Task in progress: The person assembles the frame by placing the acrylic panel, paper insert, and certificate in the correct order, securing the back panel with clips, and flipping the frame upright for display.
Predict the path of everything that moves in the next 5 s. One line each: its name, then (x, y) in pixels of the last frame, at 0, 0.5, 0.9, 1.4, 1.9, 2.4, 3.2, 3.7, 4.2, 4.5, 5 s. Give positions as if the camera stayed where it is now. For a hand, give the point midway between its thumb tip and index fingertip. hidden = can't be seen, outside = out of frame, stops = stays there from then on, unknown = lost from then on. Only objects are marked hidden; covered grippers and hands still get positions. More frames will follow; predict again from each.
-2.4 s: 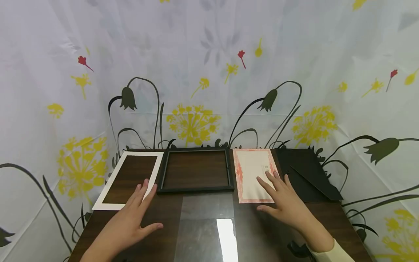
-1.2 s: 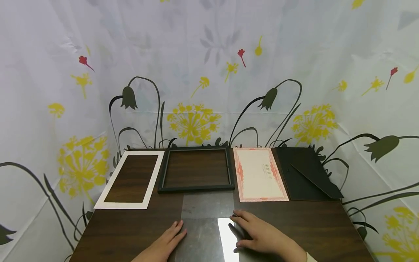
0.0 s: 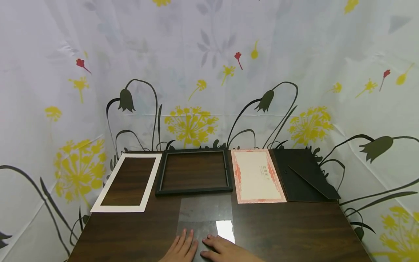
clear acrylic panel: (206, 230) (206, 230) (206, 230) (206, 230) (207, 228) (207, 224) (209, 220) (204, 214) (201, 190) (199, 189) (197, 179)
left hand: (192, 252) (193, 255) (191, 255) (189, 254) (194, 251) (189, 230) (171, 205) (165, 209) (157, 203) (156, 198) (152, 189)
right hand: (198, 258) (201, 255) (222, 234) (223, 228) (219, 239) (222, 233) (226, 226) (235, 213) (232, 206) (227, 198) (222, 190)

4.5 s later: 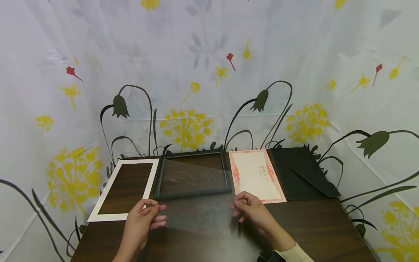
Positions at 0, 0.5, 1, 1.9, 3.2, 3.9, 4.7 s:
clear acrylic panel: (196, 193) (194, 183) (192, 176) (192, 171) stops
left hand: (153, 203) (149, 195) (152, 188) (154, 182) stops
right hand: (225, 200) (220, 193) (217, 183) (215, 175) stops

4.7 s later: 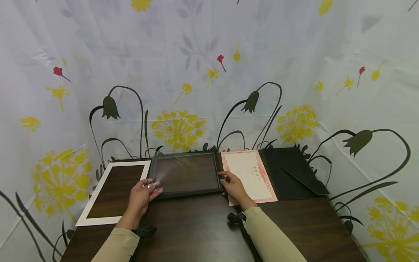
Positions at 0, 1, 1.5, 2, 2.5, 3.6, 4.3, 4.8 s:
left hand: (148, 182) (150, 181) (148, 183) (147, 183) (149, 184) (152, 189) (152, 193) (133, 192)

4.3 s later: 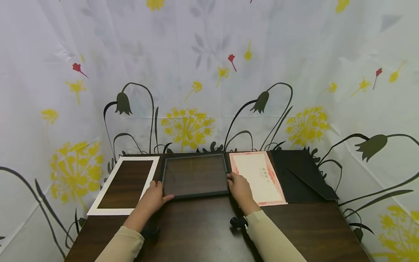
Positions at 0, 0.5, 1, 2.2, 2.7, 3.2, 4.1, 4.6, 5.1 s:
white paper mat insert: (125, 184) (125, 184) (126, 185) hidden (126, 185) (128, 182) (131, 176) (128, 171) (126, 163)
left hand: (159, 188) (141, 186) (107, 197) unknown

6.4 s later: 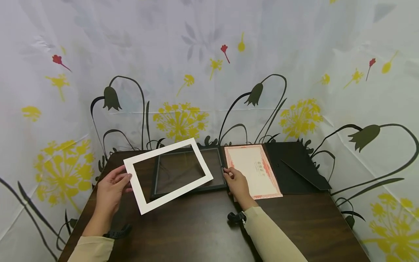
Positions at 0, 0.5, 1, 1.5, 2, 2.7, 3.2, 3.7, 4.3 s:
white paper mat insert: (169, 174) (170, 178) (175, 175) (178, 173) (179, 172) (189, 171) stops
left hand: (124, 169) (126, 170) (132, 171) (137, 169) (137, 166) (149, 171) (152, 172) stops

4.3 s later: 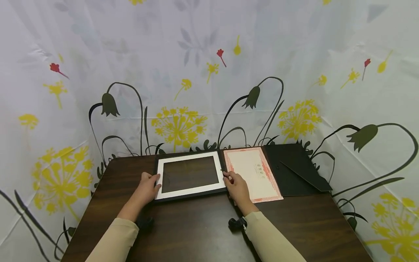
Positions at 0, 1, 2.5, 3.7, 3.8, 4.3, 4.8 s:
left hand: (154, 179) (153, 187) stops
right hand: (215, 175) (215, 175) (243, 176) (259, 195) (259, 194) (260, 194) (258, 188)

